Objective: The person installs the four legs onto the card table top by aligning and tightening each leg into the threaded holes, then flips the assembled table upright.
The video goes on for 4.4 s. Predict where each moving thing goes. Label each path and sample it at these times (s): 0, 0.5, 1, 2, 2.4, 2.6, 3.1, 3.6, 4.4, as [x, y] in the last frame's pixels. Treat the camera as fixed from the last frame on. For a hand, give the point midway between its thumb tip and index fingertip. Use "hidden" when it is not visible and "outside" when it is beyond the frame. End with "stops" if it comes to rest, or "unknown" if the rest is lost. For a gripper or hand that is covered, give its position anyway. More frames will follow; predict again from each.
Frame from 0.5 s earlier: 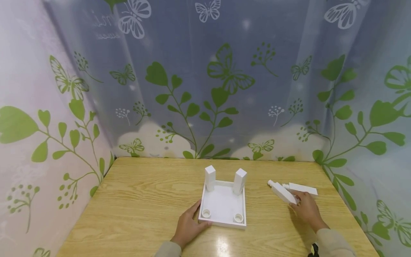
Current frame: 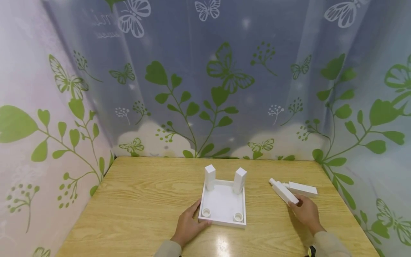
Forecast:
white square table leg: [284, 192] [281, 186] [261, 191] [228, 202] [223, 204] [221, 206] [218, 203] [212, 201] [207, 202]
right hand: [287, 196] [286, 191] [268, 192] [237, 198] [233, 199] [230, 199] [224, 194] [214, 189] [206, 192]

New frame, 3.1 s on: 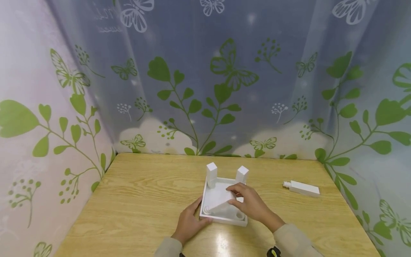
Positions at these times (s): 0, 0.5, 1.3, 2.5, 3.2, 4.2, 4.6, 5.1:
white square table leg: [220, 201] [214, 200] [209, 201] [207, 203] stops
right hand: [226, 192] [216, 187] [208, 190] stops

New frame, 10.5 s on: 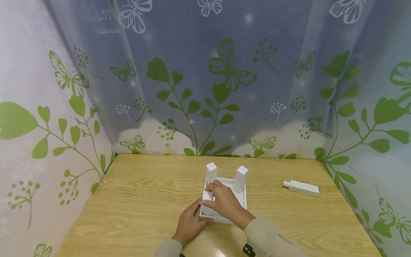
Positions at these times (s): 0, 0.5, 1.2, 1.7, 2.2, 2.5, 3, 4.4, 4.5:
right hand: [203, 194] [201, 193] [204, 196] [203, 195] [203, 195] [203, 195] [232, 175] [301, 186] [302, 188]

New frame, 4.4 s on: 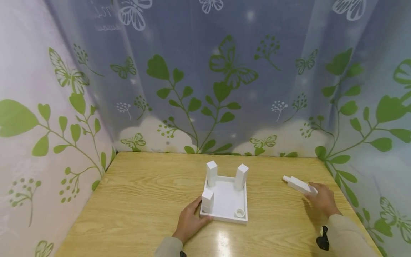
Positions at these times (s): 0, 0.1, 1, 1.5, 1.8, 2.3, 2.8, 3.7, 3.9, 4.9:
white square table leg: [300, 186] [299, 185] [297, 175] [279, 170] [272, 171] [262, 186] [255, 191] [248, 199] stops
right hand: [302, 185] [302, 187] [300, 180] [285, 173] [278, 173] [269, 178] [260, 182] [250, 187] [250, 186] [253, 185]

